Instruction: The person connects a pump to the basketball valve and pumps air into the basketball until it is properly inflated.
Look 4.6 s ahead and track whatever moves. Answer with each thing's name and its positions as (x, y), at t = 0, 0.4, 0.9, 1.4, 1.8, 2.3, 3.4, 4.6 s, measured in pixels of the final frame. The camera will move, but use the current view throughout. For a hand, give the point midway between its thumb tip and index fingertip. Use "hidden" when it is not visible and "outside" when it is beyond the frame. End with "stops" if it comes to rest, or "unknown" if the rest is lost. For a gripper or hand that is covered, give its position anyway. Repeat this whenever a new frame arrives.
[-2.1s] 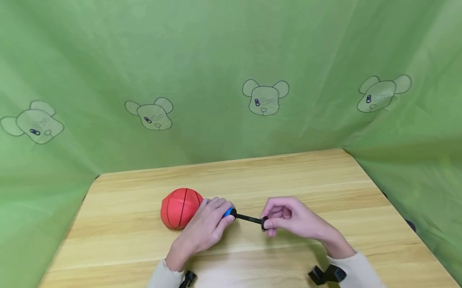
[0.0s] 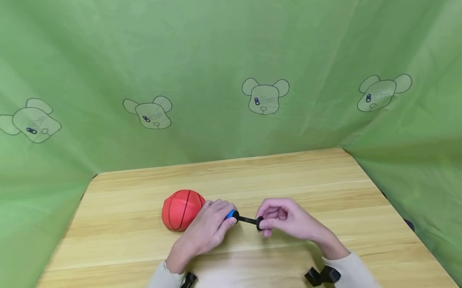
blue and black hand pump: (232, 214) (224, 210) (235, 218) (228, 212) (237, 219) (224, 210) stops
left hand: (247, 218) (241, 214) (251, 221) (243, 215) (253, 221) (240, 213) (238, 213) (242, 214)
right hand: (271, 222) (279, 221) (260, 222) (286, 222) (264, 222) (282, 221) (281, 222) (279, 224)

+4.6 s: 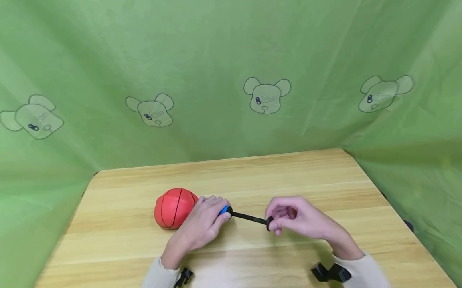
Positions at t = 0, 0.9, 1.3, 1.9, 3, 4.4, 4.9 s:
blue and black hand pump: (224, 210) (224, 209) (235, 217) (225, 210) stops
left hand: (242, 213) (239, 212) (251, 220) (240, 213) stops
right hand: (279, 223) (282, 224) (261, 223) (280, 223) (273, 223) (262, 221) (263, 222)

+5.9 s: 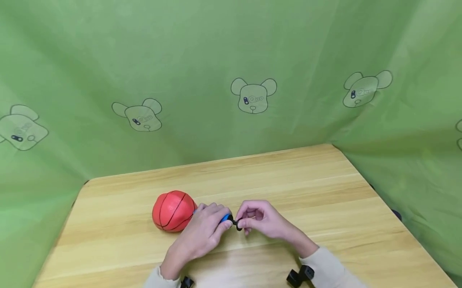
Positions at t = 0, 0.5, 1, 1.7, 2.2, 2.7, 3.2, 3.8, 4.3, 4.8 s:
small red basketball: (173, 211) (162, 207) (175, 208) (167, 208) (174, 207) (173, 208) (169, 206) (173, 207) (169, 207) (178, 208)
blue and black hand pump: (225, 218) (211, 208) (227, 216) (217, 211) (224, 215) (226, 216) (218, 211) (226, 217) (219, 210) (229, 218)
left hand: (242, 220) (228, 211) (243, 218) (234, 214) (241, 218) (242, 219) (236, 215) (243, 219) (235, 214) (246, 222)
right hand: (250, 221) (267, 219) (252, 220) (261, 220) (258, 222) (260, 223) (269, 223) (251, 221) (277, 222) (254, 223)

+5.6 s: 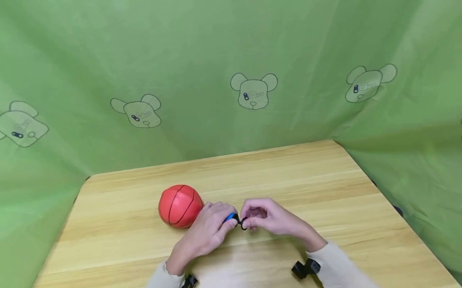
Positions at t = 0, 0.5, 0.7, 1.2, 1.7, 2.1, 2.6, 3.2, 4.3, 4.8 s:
small red basketball: (180, 206) (174, 204) (172, 204) (181, 204) (180, 203) (185, 199) (180, 196) (177, 195) (180, 198) (182, 200)
blue and black hand pump: (230, 217) (222, 210) (223, 209) (228, 215) (225, 212) (227, 215) (222, 211) (219, 209) (223, 209) (229, 216)
left hand: (247, 219) (238, 213) (240, 213) (244, 218) (242, 216) (243, 219) (238, 215) (236, 212) (237, 215) (244, 218)
right hand: (255, 221) (279, 222) (271, 220) (259, 221) (262, 220) (256, 221) (266, 222) (271, 222) (276, 220) (252, 220)

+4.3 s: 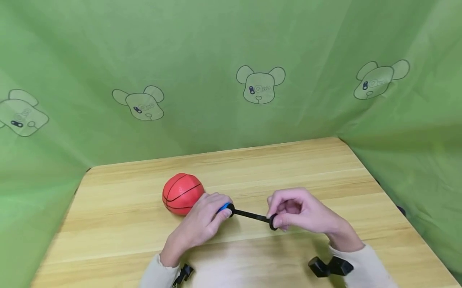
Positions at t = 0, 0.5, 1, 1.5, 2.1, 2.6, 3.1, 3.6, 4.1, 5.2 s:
right hand: (280, 219) (256, 218) (277, 219) (259, 219) (258, 216) (280, 220) (254, 217) (274, 219) (253, 214) (265, 218)

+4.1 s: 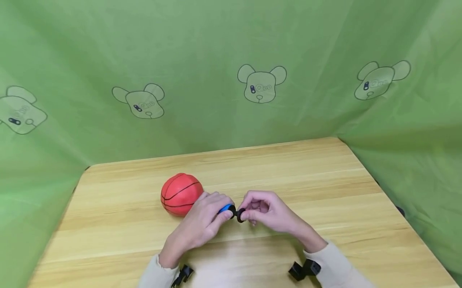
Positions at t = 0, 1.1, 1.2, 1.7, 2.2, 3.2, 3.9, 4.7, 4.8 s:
blue and black hand pump: (227, 208) (221, 205) (218, 203) (228, 210) (220, 207) (227, 207) (231, 208) stops
left hand: (244, 212) (238, 208) (235, 206) (245, 214) (235, 210) (243, 211) (248, 210) stops
right hand: (253, 214) (265, 218) (273, 218) (253, 217) (278, 220) (280, 212) (260, 213) (265, 215) (260, 215)

